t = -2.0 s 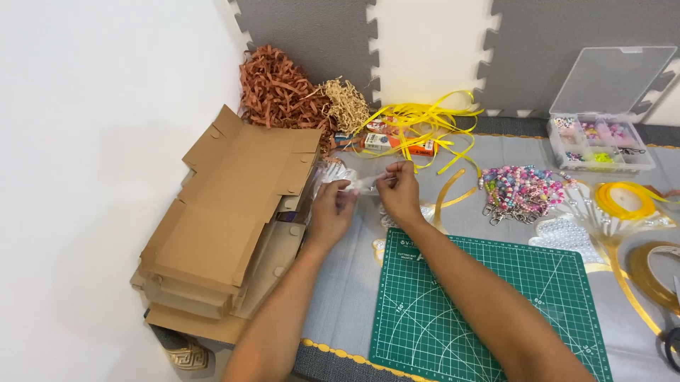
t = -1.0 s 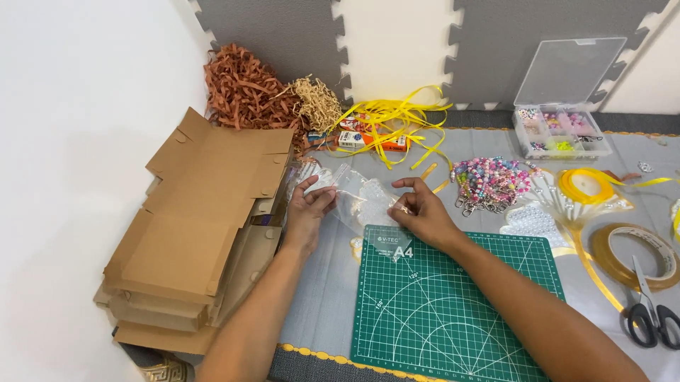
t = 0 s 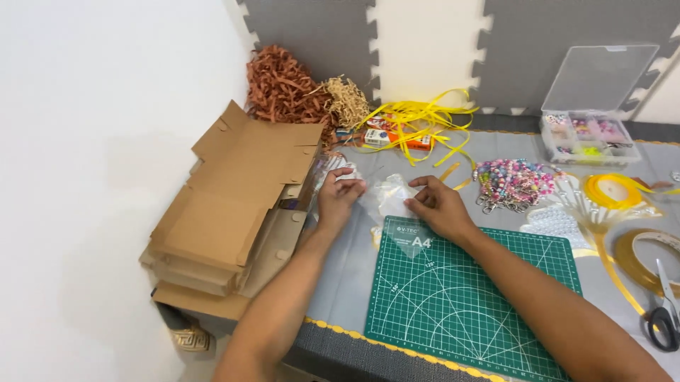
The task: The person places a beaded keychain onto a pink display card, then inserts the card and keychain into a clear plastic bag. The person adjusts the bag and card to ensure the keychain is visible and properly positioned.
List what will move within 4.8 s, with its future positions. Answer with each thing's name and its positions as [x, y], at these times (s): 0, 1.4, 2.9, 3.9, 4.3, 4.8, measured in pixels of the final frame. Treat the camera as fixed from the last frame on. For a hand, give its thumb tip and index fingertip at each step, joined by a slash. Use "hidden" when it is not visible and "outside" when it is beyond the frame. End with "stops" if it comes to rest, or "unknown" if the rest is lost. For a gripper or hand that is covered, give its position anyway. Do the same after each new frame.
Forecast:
pink display card: hidden [290, 148] [294, 154] [272, 164] [445, 144] [455, 167]
clear plastic bag: [391, 212] [396, 205] [396, 215] [411, 203] [430, 209] [420, 226]
stack of flat cardboard boxes: [232, 194] [216, 184] [218, 188] [235, 182] stops
plastic pack of display cards: [306, 189] [310, 168] [309, 169] [310, 176] stops
left hand: [364, 183]/[350, 170] [293, 180]/[284, 163] [291, 178]/[290, 173] [249, 141]/[245, 138] [423, 153]/[428, 148] [449, 185]/[441, 165]
right hand: [409, 203]/[411, 186] [412, 202]/[407, 199] [410, 208]/[406, 207] [422, 193]/[418, 189] [452, 164]/[433, 180] [456, 171]/[456, 178]

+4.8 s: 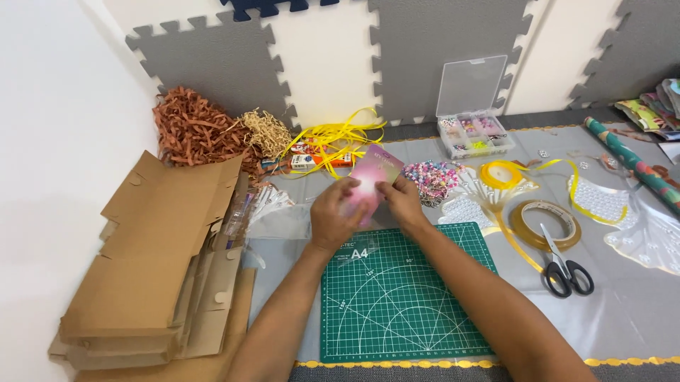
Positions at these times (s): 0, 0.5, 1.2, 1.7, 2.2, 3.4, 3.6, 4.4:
pink display card: [371, 180] [360, 207] [364, 211] [363, 205] [360, 212] [354, 215] [355, 216] [374, 234]
pink beaded keychain: hidden hidden hidden hidden hidden hidden [408, 200] [401, 165]
left hand: [368, 198]/[357, 181] [357, 194]/[352, 187] [356, 191]/[355, 196] [361, 193]/[357, 190] [357, 194]/[355, 196] [347, 201]/[340, 197] [347, 201]/[339, 196] [356, 195]/[351, 185]
right hand: [374, 183]/[376, 189] [363, 184]/[362, 185] [370, 178]/[368, 191] [359, 184]/[365, 194] [357, 188]/[361, 191] [414, 193]/[408, 187] [412, 204]/[401, 203] [397, 154]/[401, 144]

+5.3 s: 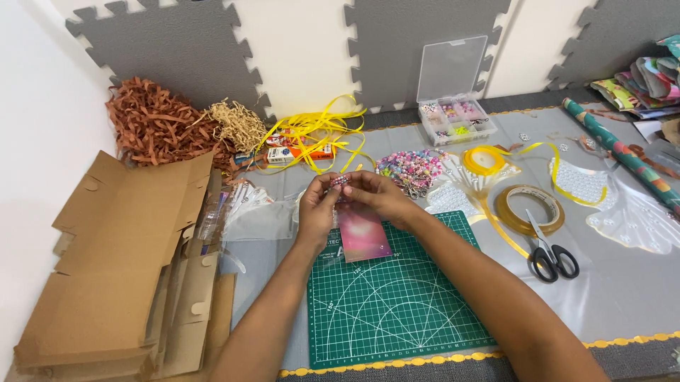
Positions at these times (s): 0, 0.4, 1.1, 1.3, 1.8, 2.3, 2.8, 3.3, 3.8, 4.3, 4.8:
pink beaded keychain: [341, 189] [386, 176] hidden hidden hidden hidden hidden hidden hidden hidden hidden
pile of beaded keychains: [409, 172] [409, 172] [409, 172] [409, 172] [431, 161] [428, 160] [422, 161] [419, 163] [422, 160] [425, 163] [415, 162]
left hand: [338, 184]/[340, 176] [355, 194]/[347, 170] [374, 206]/[370, 187] [385, 192]/[385, 186] [400, 187]/[400, 181] [408, 195]/[422, 180] [404, 189]/[414, 178] [391, 188]/[398, 182] [406, 190]/[416, 185] [413, 196]/[415, 191] [399, 185]/[411, 189]
right hand: [341, 187]/[338, 178] [386, 145]/[385, 136] [399, 175]/[413, 157] [420, 161]/[423, 157] [439, 133]/[450, 127] [430, 157]/[423, 150] [425, 176]/[423, 166] [426, 167]/[421, 162] [429, 166]/[423, 164] [439, 150]/[434, 144] [420, 167]/[421, 164]

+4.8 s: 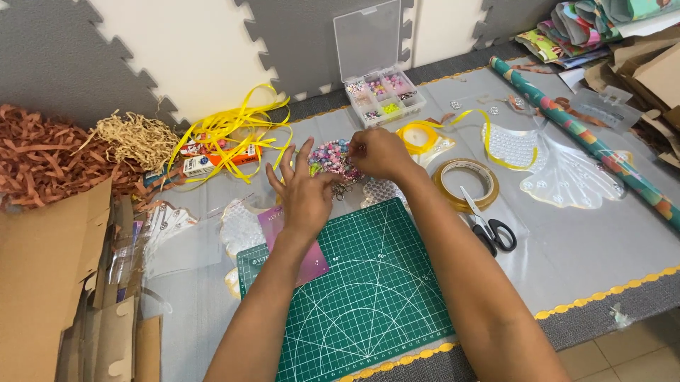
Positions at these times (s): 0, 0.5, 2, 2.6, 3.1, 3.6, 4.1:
multicolored beaded keychain with clasp: hidden hidden [338, 168] [312, 175] [303, 180] [295, 245] [301, 251]
pile of beaded keychains: [334, 162] [336, 162] [354, 165] [338, 167] stops
left hand: [331, 183]/[343, 185] [327, 186]/[335, 187] [328, 152]/[330, 147] [298, 151]/[301, 147] [293, 157]/[294, 152] [273, 214]/[273, 209] [266, 217]/[278, 216]
right hand: [352, 159]/[352, 155] [356, 167]/[357, 159] [366, 133]/[361, 122] [354, 116]/[352, 110] [322, 137]/[316, 135] [279, 226]/[276, 238] [296, 228]/[295, 245]

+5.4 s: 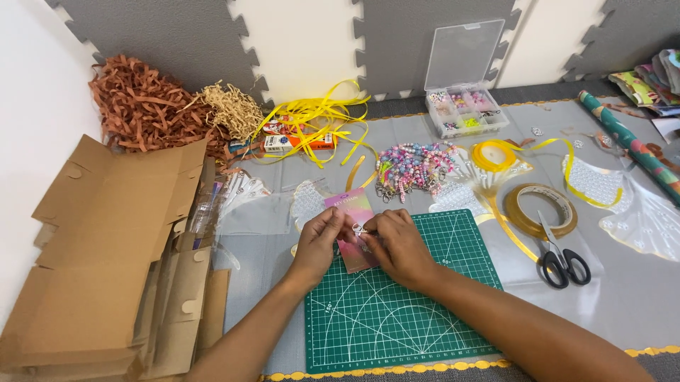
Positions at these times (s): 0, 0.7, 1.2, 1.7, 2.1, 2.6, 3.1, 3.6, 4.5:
pink display card: [354, 229] [354, 229] [354, 229] [354, 229] [359, 233] [364, 231] [368, 222] [372, 218] [375, 226]
multicolored beaded keychain with clasp: [362, 236] [371, 236] [369, 240] [370, 246] [376, 247] [380, 240] [383, 232] [384, 226] [387, 238]
left hand: [342, 210]/[356, 224] [355, 220]/[357, 227] [354, 218]/[357, 226] [343, 209]/[349, 216] [345, 205]/[343, 190] [353, 203]/[352, 213] [365, 217]/[364, 211] [368, 220]/[372, 211] [365, 219]/[366, 211]
right hand: [363, 236]/[366, 233] [364, 243]/[357, 223] [365, 240]/[362, 224] [366, 238]/[363, 227] [370, 238]/[368, 226] [375, 227]/[374, 217] [379, 223]/[379, 213] [384, 219]/[384, 210] [382, 225]/[379, 215]

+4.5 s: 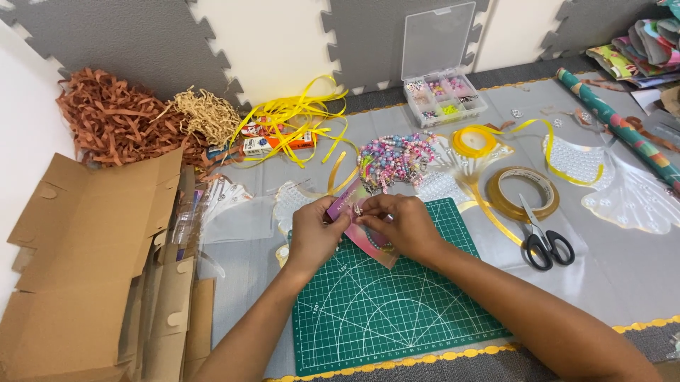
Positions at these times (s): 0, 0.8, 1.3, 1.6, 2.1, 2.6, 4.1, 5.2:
pink display card: [359, 222] [356, 214] [366, 192] [367, 194] [370, 197] [378, 192] [394, 176] [369, 196]
multicolored beaded keychain with clasp: [371, 233] [366, 227] [360, 206] [358, 209] [359, 213] [375, 210] [388, 199] [371, 215]
left hand: [348, 216]/[349, 207] [337, 196]/[341, 193] [367, 206]/[340, 192] [365, 213]/[349, 207] [341, 202]/[344, 196] [355, 208]/[334, 183] [373, 222]/[365, 229] [371, 223]/[363, 204]
right hand: [364, 221]/[361, 211] [362, 202]/[371, 180] [380, 190]/[378, 192] [372, 189]/[368, 183] [381, 185]/[377, 187] [386, 176]/[381, 176] [409, 166]/[406, 166] [361, 197]/[365, 187]

